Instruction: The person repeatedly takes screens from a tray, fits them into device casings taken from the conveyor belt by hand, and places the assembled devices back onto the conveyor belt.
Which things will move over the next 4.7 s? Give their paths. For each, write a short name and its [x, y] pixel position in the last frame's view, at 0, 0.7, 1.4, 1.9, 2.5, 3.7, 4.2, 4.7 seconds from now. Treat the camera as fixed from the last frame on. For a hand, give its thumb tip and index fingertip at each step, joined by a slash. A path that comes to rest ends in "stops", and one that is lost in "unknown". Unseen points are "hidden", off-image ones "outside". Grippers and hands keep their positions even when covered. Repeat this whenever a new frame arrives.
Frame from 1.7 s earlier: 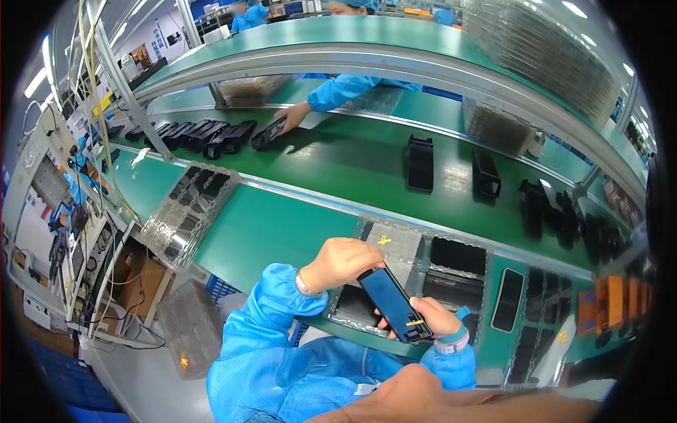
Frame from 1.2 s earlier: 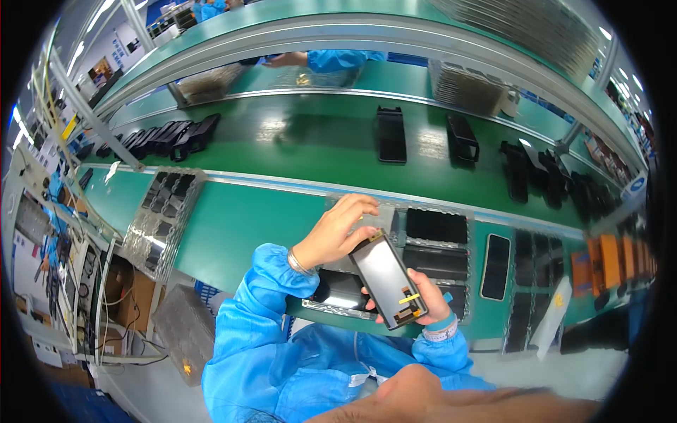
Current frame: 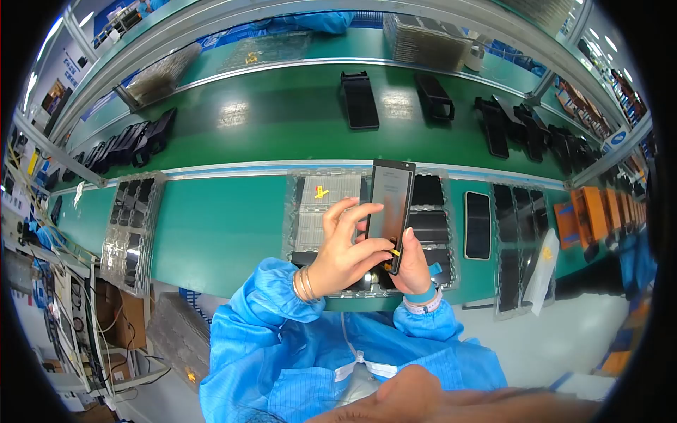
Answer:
phone screen with flex cable: [389, 215] [437, 204] [398, 195] [382, 188] [396, 231] [426, 281] [428, 281] [403, 285]
dark purple device casing: [156, 135] [156, 135] [156, 135] [161, 129] [157, 240] [240, 251] [251, 240] [244, 238]
left hand: [383, 255]/[386, 249] [324, 191]/[318, 184] [176, 143]/[155, 152] [185, 141]/[175, 144] [172, 181]/[204, 146] [224, 187]/[275, 154] [225, 192]/[279, 161] [216, 204]/[268, 163]
right hand: [411, 224]/[373, 217] [453, 222]/[423, 197] [416, 218]/[400, 186] [385, 221]/[388, 184] [389, 265]/[394, 220] [393, 312]/[433, 247] [383, 290]/[434, 245] [356, 302]/[401, 250]

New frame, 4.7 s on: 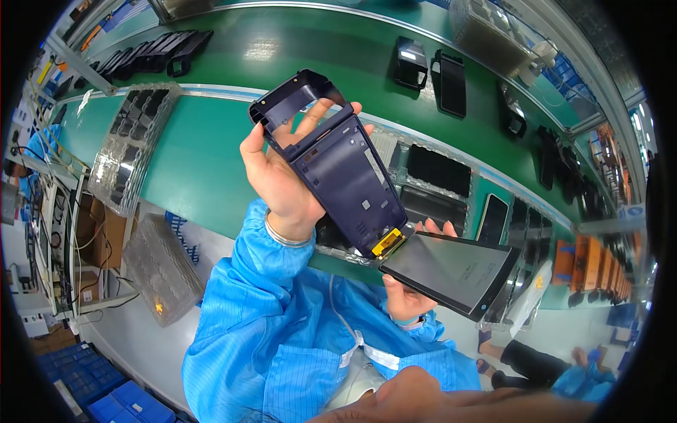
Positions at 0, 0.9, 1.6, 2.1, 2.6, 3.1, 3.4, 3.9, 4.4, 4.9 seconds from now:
phone screen with flex cable: [449, 273] [370, 211] [382, 211] [394, 178] [402, 153] [408, 134] [402, 75] [443, 83] stops
dark purple device casing: [332, 169] [347, 174] [366, 181] [433, 184] [456, 181] [413, 125] [402, 72] [442, 78] stops
phone screen with flex cable: [330, 234] [330, 234] [330, 234] [330, 234] [330, 234] [330, 234] [330, 234] [339, 208] [382, 237] [393, 233]
left hand: [251, 122]/[328, 91] [291, 144]/[358, 102] [386, 192]/[350, 132] [405, 243]/[397, 175] [407, 262]/[410, 238] [365, 163]/[373, 160] [377, 84]/[377, 87] [375, 149]/[383, 151] [364, 178]/[367, 176] [346, 157]/[351, 160]
right hand: [378, 276]/[441, 233] [369, 255]/[384, 219] [370, 257]/[394, 215] [463, 230]/[404, 195] [425, 230]/[421, 189] [390, 206]/[394, 199] [348, 252]/[355, 215] [346, 238]/[368, 201] [400, 234]/[359, 247] [423, 221]/[379, 222]

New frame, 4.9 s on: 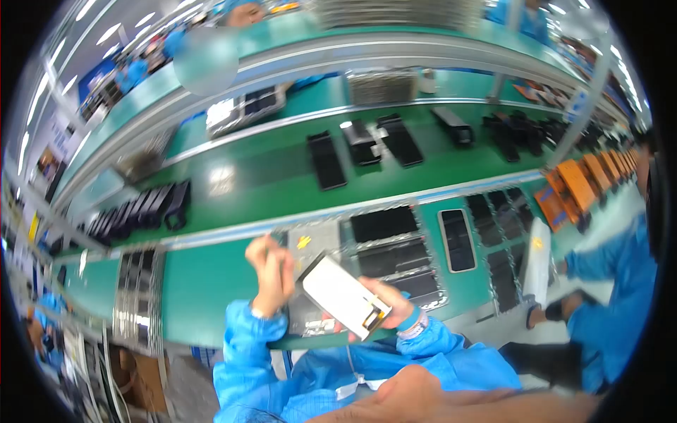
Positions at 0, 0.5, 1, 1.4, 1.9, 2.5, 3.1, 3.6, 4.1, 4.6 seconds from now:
phone screen with flex cable: [343, 295] [359, 257] [363, 249] [377, 241] [389, 241] [382, 244] [336, 259] [335, 266] [337, 285] [303, 272]
dark purple device casing: [178, 204] [178, 204] [178, 204] [178, 204] [178, 204] [180, 213] [214, 262] [231, 268] [230, 267] [207, 271]
left hand: [286, 258]/[289, 259] [307, 241]/[296, 234] [357, 303]/[359, 293] [359, 302]/[360, 299] [297, 236]/[279, 232] [205, 222]/[192, 229] [193, 224]/[219, 201] [207, 230]/[239, 201] [205, 239]/[229, 204] [207, 249]/[228, 206]
right hand: [361, 275]/[328, 292] [387, 257]/[353, 257] [395, 250]/[357, 248] [413, 241]/[376, 232] [388, 268]/[405, 227] [405, 267]/[395, 225] [354, 297]/[350, 252] [327, 295]/[358, 248] [324, 317]/[351, 270] [316, 308]/[324, 271]

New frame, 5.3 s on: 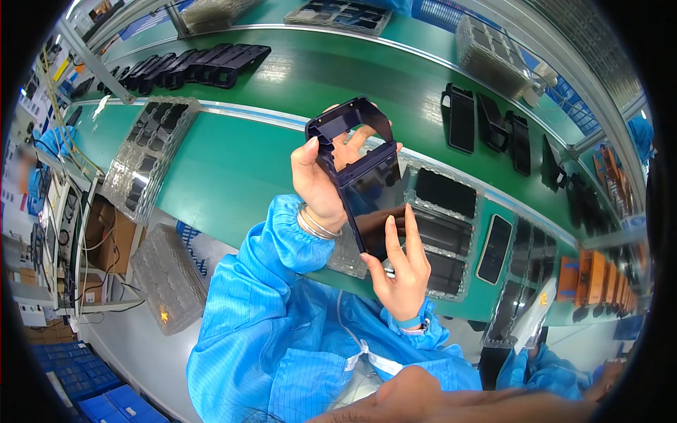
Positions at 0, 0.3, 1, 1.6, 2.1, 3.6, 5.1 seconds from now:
phone screen with flex cable: [376, 209] [383, 210] [396, 214] hidden hidden [460, 115] [460, 115]
dark purple device casing: [362, 174] [374, 178] [400, 186] [461, 195] [480, 187] [461, 111] [461, 111]
phone screen with flex cable: [444, 233] [444, 233] [444, 233] [444, 233] [444, 233] [395, 250] [434, 215]
left hand: [306, 137]/[355, 100] [327, 133]/[370, 111] [402, 195]/[375, 144] [410, 271]/[414, 243] [400, 260]/[407, 246] [393, 195]/[391, 196] [415, 255]/[413, 250]
right hand: [368, 256]/[389, 217] [370, 257]/[390, 220] [373, 258]/[407, 212] [468, 245]/[416, 208] [421, 242]/[439, 206] [432, 248]/[392, 240] [451, 234]/[432, 210]

